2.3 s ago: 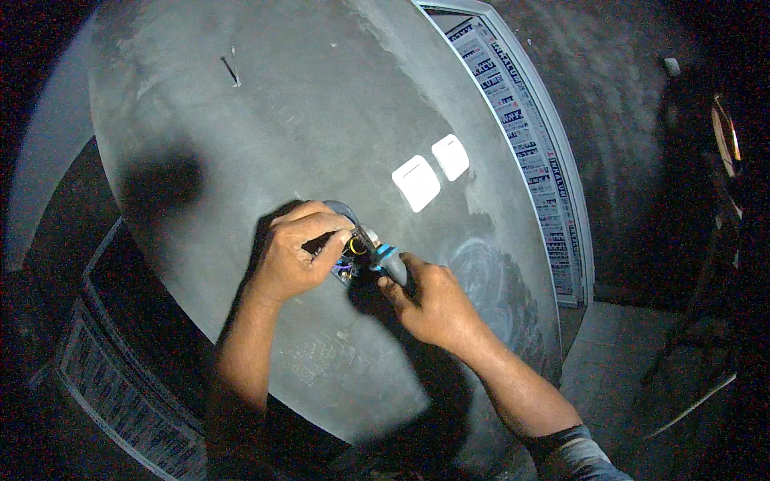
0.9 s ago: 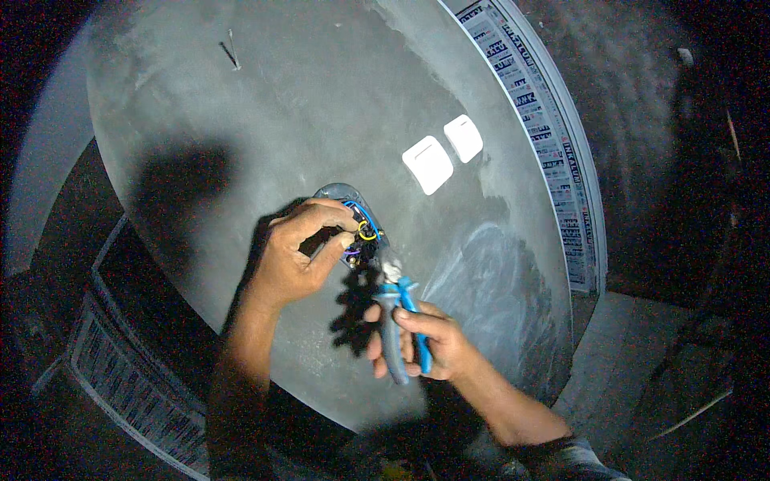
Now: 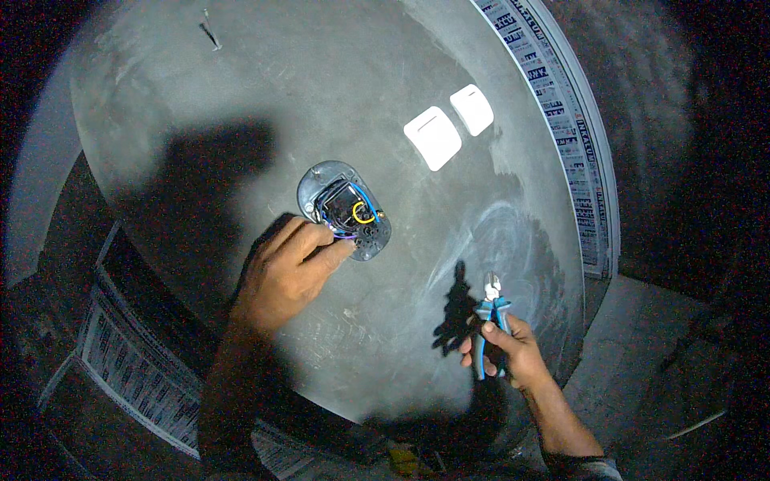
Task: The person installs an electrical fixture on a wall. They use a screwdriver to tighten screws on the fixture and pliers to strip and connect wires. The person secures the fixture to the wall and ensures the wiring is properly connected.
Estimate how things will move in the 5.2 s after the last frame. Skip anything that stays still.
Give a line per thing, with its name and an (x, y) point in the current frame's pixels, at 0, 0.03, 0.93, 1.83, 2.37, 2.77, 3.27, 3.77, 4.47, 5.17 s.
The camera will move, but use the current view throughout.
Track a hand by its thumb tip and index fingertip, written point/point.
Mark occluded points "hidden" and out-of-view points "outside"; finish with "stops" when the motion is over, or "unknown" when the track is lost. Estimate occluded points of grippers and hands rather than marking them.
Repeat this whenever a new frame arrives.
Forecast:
blue and grey cutting pliers: (491, 321) (490, 321) (495, 317) (489, 318) (494, 313) (497, 312) (492, 323) (533, 407) hidden hidden
left hand: (331, 259)/(347, 246) (331, 258)/(347, 245) (330, 258)/(344, 246) (355, 252)/(331, 203) (344, 250)/(320, 199) (338, 242)/(325, 203) (313, 237)/(310, 211) (329, 404)/(314, 379) (429, 416)/(438, 401) (467, 463)/(475, 453)
right hand: (485, 322)/(472, 323) (484, 322)/(471, 323) (489, 318)/(475, 319) (483, 318)/(470, 320) (487, 314)/(476, 318) (489, 312)/(478, 313) (479, 323)/(475, 321) (520, 434)/(527, 405) unknown

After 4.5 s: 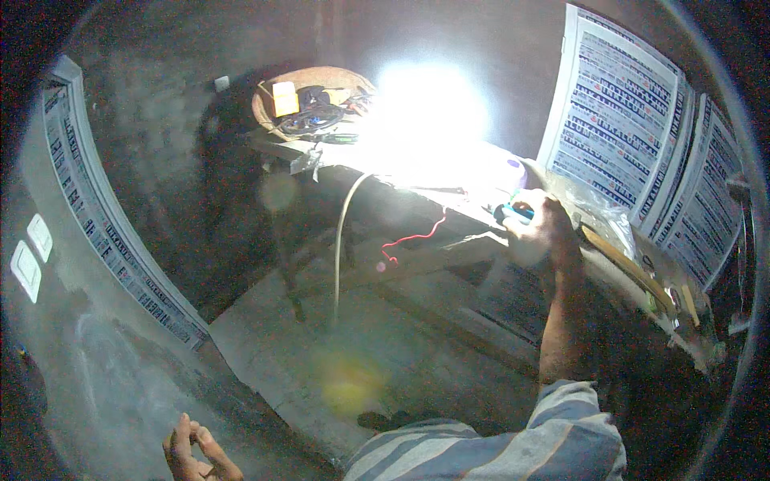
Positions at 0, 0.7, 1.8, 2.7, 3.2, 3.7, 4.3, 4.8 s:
large green-handled screwdriver: (520, 198) (520, 194) (592, 192) (592, 286) (516, 272) (446, 282) (250, 354) (228, 430)
bright portable work lamp: (431, 123) (431, 123) (431, 123) (411, 112) (415, 124) (439, 115) hidden hidden
left hand: (193, 434)/(180, 416) (240, 409)/(227, 393) (396, 200)/(380, 173) (417, 173)/(388, 154) (417, 163)/(405, 146) (399, 172)/(376, 157) (86, 362)/(71, 337) unknown
right hand: (507, 220)/(520, 203) (522, 199)/(522, 186) (592, 208)/(588, 196) (580, 283)/(574, 266) (520, 273)/(497, 261) (453, 291)/(427, 277) (269, 369)/(255, 363) (253, 439)/(238, 433)

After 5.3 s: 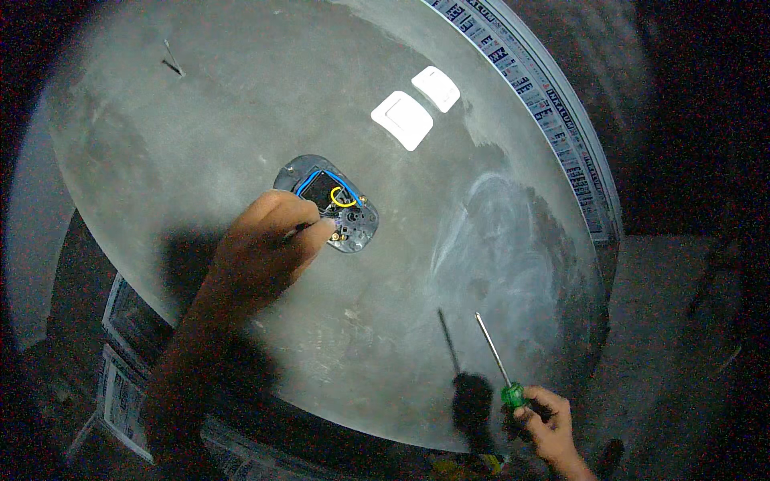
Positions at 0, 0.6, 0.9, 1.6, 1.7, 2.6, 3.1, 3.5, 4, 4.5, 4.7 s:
large green-handled screwdriver: (511, 390) (415, 373) (393, 358) (362, 342) (362, 340) (357, 338) stops
left hand: (309, 249)/(331, 230) (317, 239)/(336, 226) (322, 235)/(336, 226) (322, 231)/(337, 220) (321, 232)/(337, 221) (318, 232)/(327, 227) (318, 232)/(330, 225) (317, 229)/(322, 226) (320, 225)/(324, 224) (319, 232)/(333, 223) (321, 233)/(331, 227)
right hand: (514, 416)/(517, 396) (416, 403)/(419, 376) (386, 388)/(392, 362) (356, 375)/(370, 357) (354, 373)/(370, 359) (347, 368)/(364, 356) (359, 351)/(367, 332) (343, 332)/(357, 314) (346, 323)/(356, 314) (345, 299)/(352, 302) (347, 291)/(354, 305)

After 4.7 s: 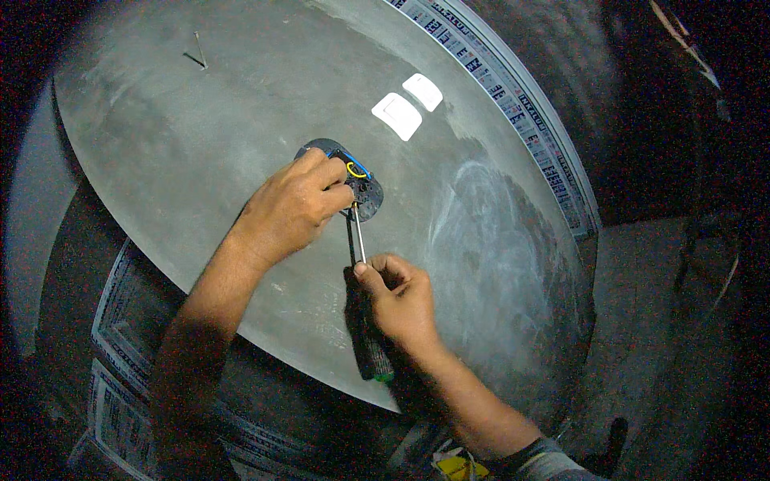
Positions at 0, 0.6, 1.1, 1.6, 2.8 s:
large green-handled screwdriver: (369, 309) (369, 313) (379, 319) (384, 315) (403, 317)
left hand: (332, 205)/(342, 198) (361, 330)/(332, 294) (392, 384)/(366, 371) (399, 376)/(372, 364) (420, 376)/(385, 366)
right hand: (356, 265)/(363, 281) (362, 270)/(364, 282) (386, 243)/(386, 245) (390, 193)/(377, 186) (399, 181)/(369, 179)

